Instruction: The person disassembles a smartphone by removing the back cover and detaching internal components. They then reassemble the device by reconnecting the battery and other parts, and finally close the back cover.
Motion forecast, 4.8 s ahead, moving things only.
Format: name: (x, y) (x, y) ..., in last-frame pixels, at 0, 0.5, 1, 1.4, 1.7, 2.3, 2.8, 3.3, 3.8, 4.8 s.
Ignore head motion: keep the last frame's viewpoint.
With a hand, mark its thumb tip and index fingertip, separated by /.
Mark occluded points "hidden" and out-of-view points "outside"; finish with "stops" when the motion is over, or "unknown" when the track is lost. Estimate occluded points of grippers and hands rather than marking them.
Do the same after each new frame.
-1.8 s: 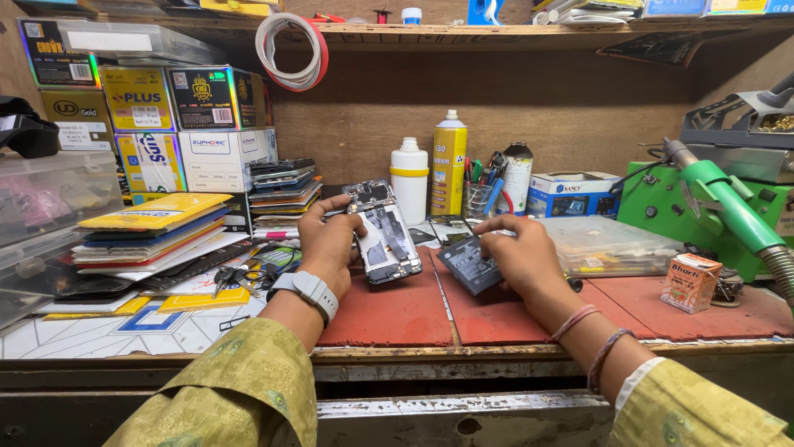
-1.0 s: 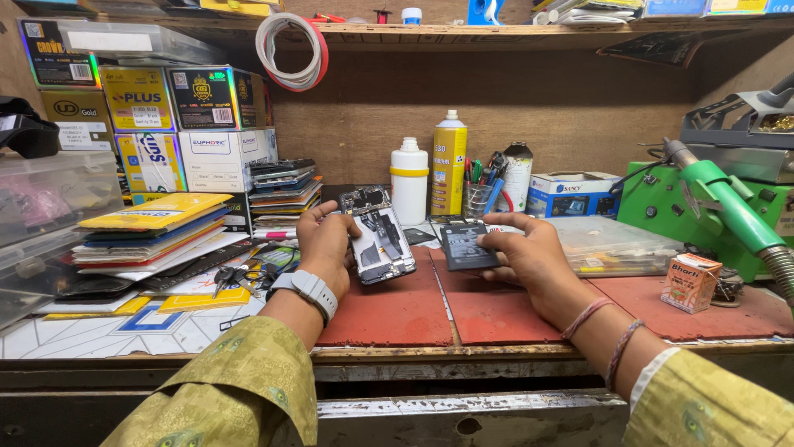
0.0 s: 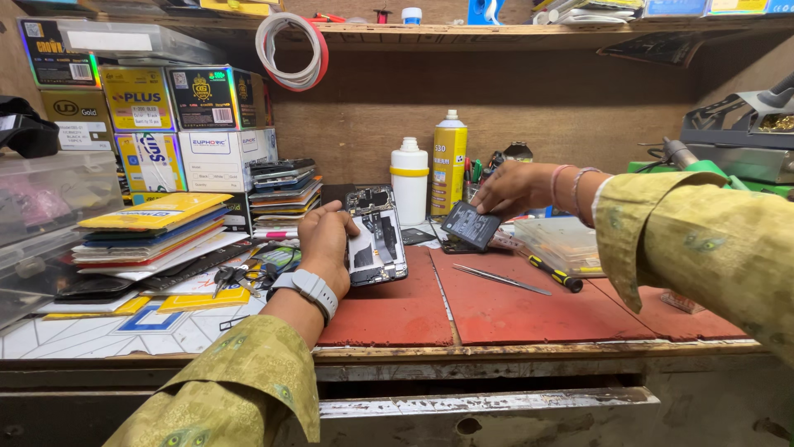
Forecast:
black smartphone with open back: (375, 236) (376, 238) (390, 243) (391, 242) (392, 242) (400, 243) stops
flat black phone battery: (471, 225) (453, 242) stops
metal tweezers: (501, 279) (501, 279) (497, 276) (487, 261) (459, 270) (479, 277) stops
left hand: (353, 225)/(342, 201) (356, 231)/(357, 208) (371, 220)/(377, 210) (377, 222)/(379, 202) (380, 222)/(379, 200) (395, 220)/(402, 196) (397, 223)/(406, 200) (398, 225)/(396, 195) (398, 224)/(406, 196) (398, 226)/(407, 199)
right hand: (480, 209)/(475, 206) (471, 221)/(467, 215) (482, 274)/(487, 275) (466, 251)/(461, 245) (471, 273)/(471, 267) (406, 217)/(407, 209) (410, 220)/(413, 217) (402, 224)/(418, 217) (411, 222)/(416, 218) (410, 222)/(421, 218)

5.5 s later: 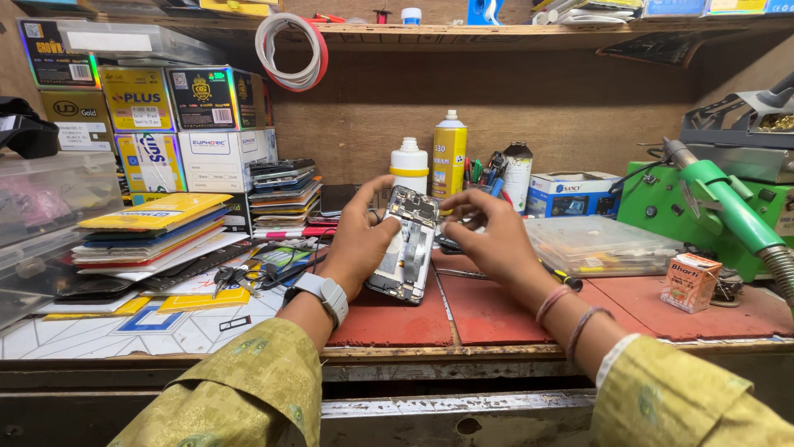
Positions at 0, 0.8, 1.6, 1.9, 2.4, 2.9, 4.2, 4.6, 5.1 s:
black smartphone with open back: (406, 245) (410, 247) (412, 248) (412, 248) (413, 250) (418, 249) (424, 253) (428, 249) (446, 237)
left hand: (397, 222)/(395, 182) (401, 226)/(412, 217) (406, 218)/(407, 215) (407, 217)/(407, 216) (409, 230)/(411, 217) (408, 220)/(406, 215) (420, 246)/(427, 222) (413, 230)/(410, 199) (440, 267)/(441, 232)
right hand: (446, 228)/(444, 208) (442, 230)/(445, 211) (443, 231)/(445, 212) (445, 231)/(447, 212) (446, 231)/(447, 213) (451, 233)/(449, 214) (453, 238)/(454, 221) (462, 236)/(463, 224) (478, 213)/(458, 213)

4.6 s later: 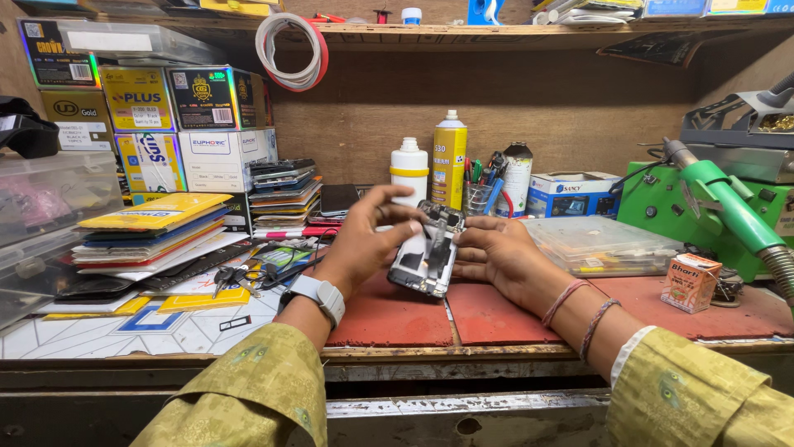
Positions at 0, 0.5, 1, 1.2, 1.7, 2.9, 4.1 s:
black smartphone with open back: (428, 248) (446, 237) (457, 241) (456, 240) (454, 242) (465, 246) (432, 237)
left hand: (414, 230)/(411, 198) (440, 266)/(441, 232) (440, 259)/(454, 232) (434, 262)/(450, 234) (439, 263)/(446, 237) (432, 237)/(429, 207) (405, 211)/(413, 209)
right hand: (463, 235)/(463, 223) (479, 212)/(459, 213) (464, 211)/(451, 224) (463, 212)/(450, 229) (457, 215)/(448, 227) (494, 175)/(426, 204) (468, 199)/(451, 208)

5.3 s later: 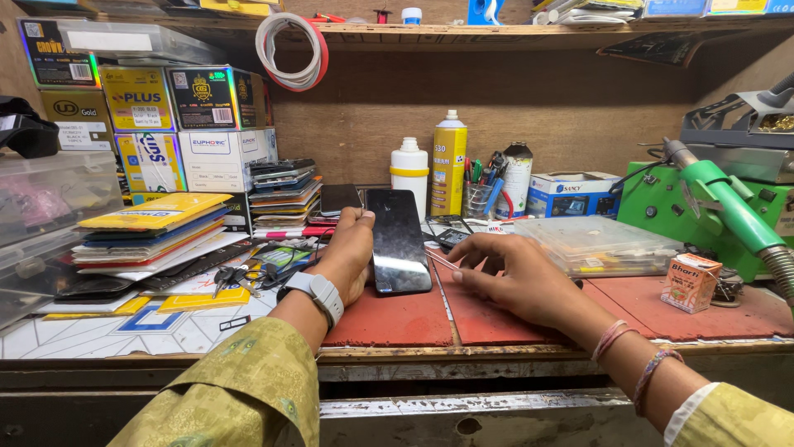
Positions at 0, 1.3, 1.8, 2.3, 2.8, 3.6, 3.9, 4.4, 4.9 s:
metal tweezers: (448, 263) (491, 286) stops
left hand: (370, 212)/(376, 214) (378, 202)/(386, 206) (392, 207)/(400, 212) (393, 218)/(402, 216) (391, 217)/(404, 222) (391, 219)/(402, 225) stops
right hand: (457, 279)/(451, 263) (437, 260)/(434, 253) (438, 268)/(434, 257) (435, 274)/(428, 263) (432, 265)/(428, 272) (432, 266)/(428, 270) (463, 265)/(465, 257) (573, 260)/(551, 235) (552, 187)/(547, 182)

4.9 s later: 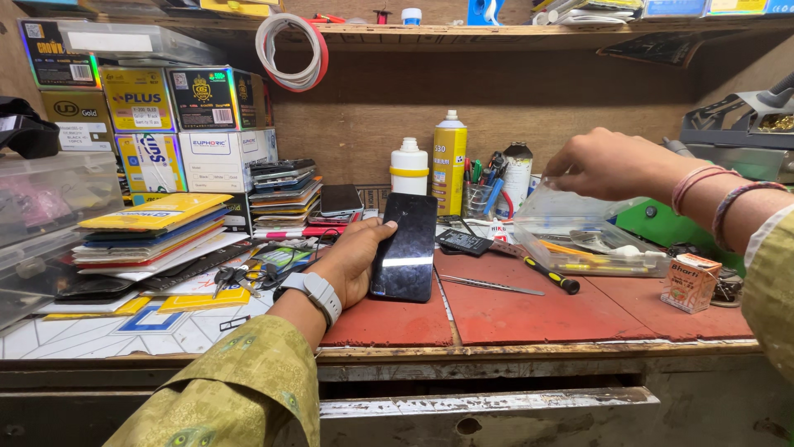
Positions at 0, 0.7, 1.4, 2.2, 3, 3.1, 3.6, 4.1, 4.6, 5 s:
black smartphone with open back: (404, 247) (404, 247) (399, 243) (397, 241) (377, 229) (374, 228) (366, 221) stops
metal tweezers: (491, 286) (491, 286) (491, 286) (491, 286) (469, 267) (467, 270) (467, 281) (467, 281) (468, 280) (497, 291)
left hand: (391, 222)/(403, 228) (391, 223)/(402, 229) (386, 220)/(394, 223) (383, 217)/(395, 223) (361, 207)/(390, 215) (355, 205)/(386, 212) (347, 201)/(374, 208) stops
right hand: (553, 186)/(548, 180) (565, 241)/(552, 226) (574, 263)/(557, 239) (505, 253)/(512, 245) (480, 272)/(487, 273) (479, 279)/(487, 277) (481, 287)/(487, 283) (481, 288)/(489, 284) (483, 278)/(488, 274) (507, 248)/(512, 245)

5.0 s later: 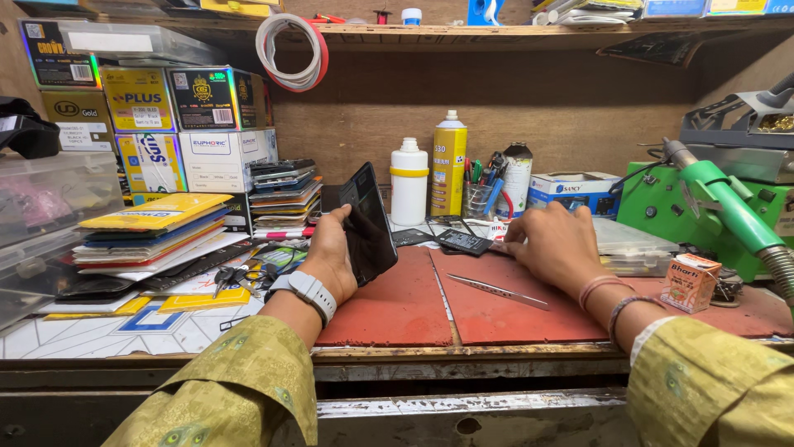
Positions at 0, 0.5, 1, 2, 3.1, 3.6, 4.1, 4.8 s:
left hand: (348, 204)/(376, 212) (351, 205)/(380, 212) (352, 205)/(383, 213) (355, 203)/(387, 212) (357, 203)/(387, 211) (358, 204)/(387, 214) (386, 200)/(391, 213) (392, 201)/(392, 215)
right hand: (507, 249)/(512, 246) (497, 265)/(504, 263) (504, 266)/(504, 261) (488, 270)/(485, 264) stops

